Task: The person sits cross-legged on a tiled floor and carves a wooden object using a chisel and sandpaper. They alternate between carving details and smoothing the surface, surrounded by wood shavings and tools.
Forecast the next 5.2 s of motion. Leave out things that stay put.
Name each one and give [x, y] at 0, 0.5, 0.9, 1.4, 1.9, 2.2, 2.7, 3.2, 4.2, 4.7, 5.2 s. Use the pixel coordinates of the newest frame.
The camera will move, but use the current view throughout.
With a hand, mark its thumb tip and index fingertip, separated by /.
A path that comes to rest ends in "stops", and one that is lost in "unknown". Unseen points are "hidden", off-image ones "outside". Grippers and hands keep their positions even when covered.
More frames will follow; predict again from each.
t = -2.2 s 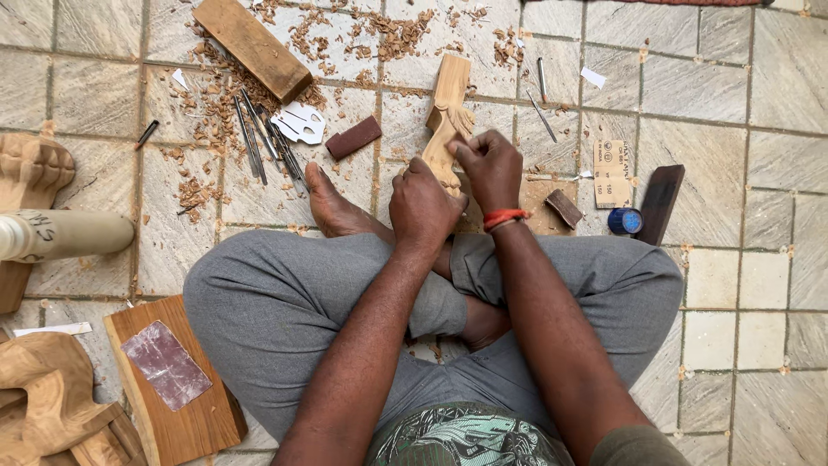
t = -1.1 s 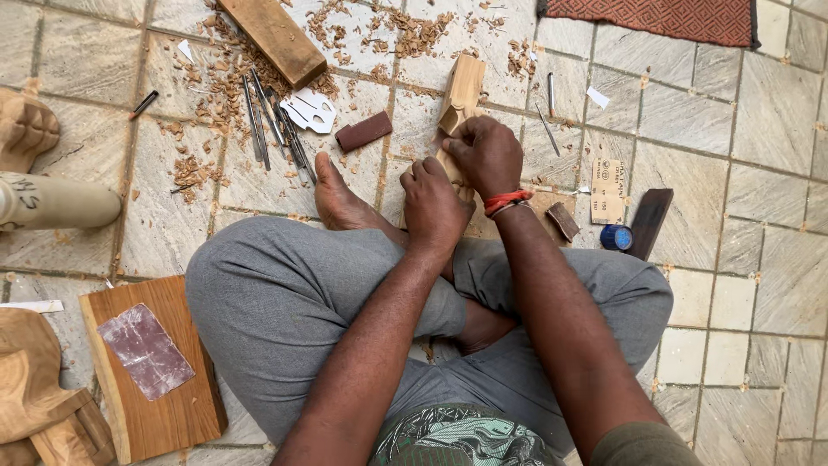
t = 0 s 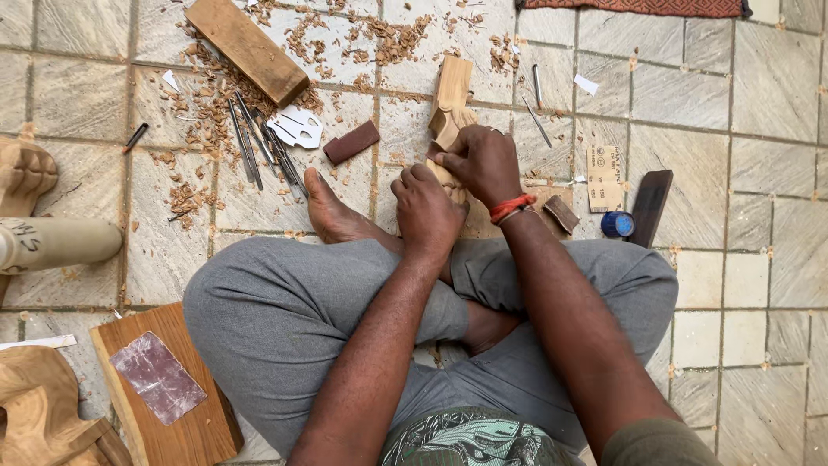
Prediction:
carved wooden furniture leg: [448, 126] [443, 125] [442, 132] [451, 133] [448, 132] [449, 130] [467, 135] [449, 130] [437, 144] [433, 146] [441, 149]
small maroon sandpaper piece: hidden [441, 129] [442, 118] [443, 156] [466, 115] [495, 132] [442, 164] [431, 158] [434, 163] [433, 167] [441, 171]
left hand: [453, 199]/[423, 170] [459, 202]/[421, 176] [462, 198]/[424, 178] [459, 197]/[419, 176] [457, 200]/[421, 176] [454, 214]/[405, 149] [435, 155]/[435, 147] [430, 150]/[407, 139] [435, 173]/[417, 176] [435, 181]/[412, 183] [438, 182]/[415, 178]
right hand: [436, 153]/[456, 153] [447, 139]/[464, 144] [452, 129]/[471, 138] [445, 161]/[463, 162] [471, 126]/[487, 134] [506, 130]/[502, 136] [474, 172]/[466, 183] [457, 142]/[472, 131] [444, 174]/[460, 162] [443, 170]/[453, 164] [443, 183]/[461, 170]

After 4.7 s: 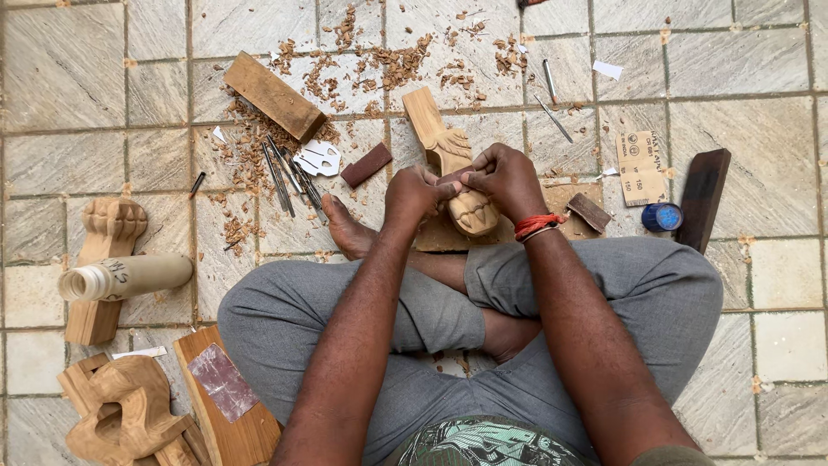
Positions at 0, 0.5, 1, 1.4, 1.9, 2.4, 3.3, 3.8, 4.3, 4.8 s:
carved wooden furniture leg: [449, 158] [457, 160] [462, 162] [464, 161] [463, 167] [467, 171] [460, 173] [459, 163] stops
small maroon sandpaper piece: [455, 177] [464, 180] [460, 175] [455, 175] [447, 186] [457, 164] [458, 154] [543, 101] [528, 109] [470, 182]
left hand: [459, 191]/[437, 195] [461, 192]/[439, 190] [469, 136]/[463, 123] [456, 131]/[463, 123] [452, 128]/[464, 120] [456, 126]/[448, 104] [444, 124]/[462, 124] [449, 126]/[435, 106] [461, 153]/[453, 122] [451, 194]/[453, 122]
right hand: [465, 180]/[476, 172] [466, 192]/[485, 177] [458, 179]/[483, 181] [460, 179]/[485, 180] [449, 191]/[477, 192] [458, 166]/[484, 177] [463, 159]/[487, 171] [538, 117]/[549, 139] [532, 114]/[537, 135] [474, 186]/[484, 182]

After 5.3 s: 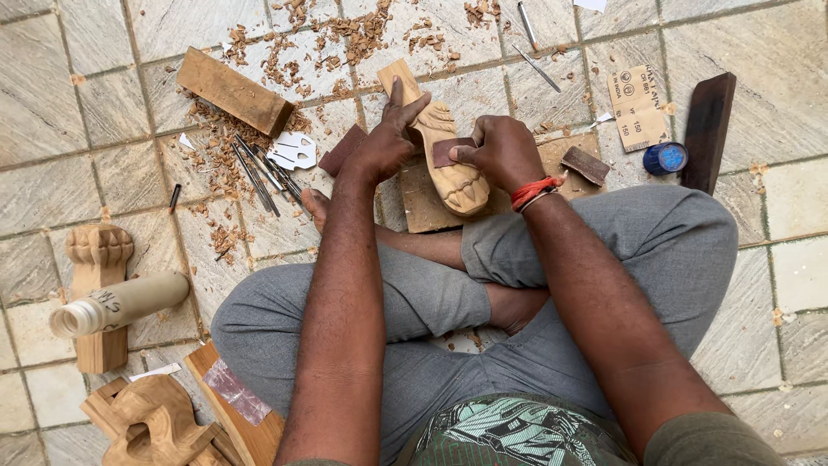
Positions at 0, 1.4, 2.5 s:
small maroon sandpaper piece: [452, 151] [492, 81] [445, 147]
left hand: [411, 156]/[429, 93] [444, 126]/[433, 96] [413, 120]/[436, 102]
right hand: [444, 154]/[474, 154] [494, 81]/[510, 98] [443, 139]/[462, 143]

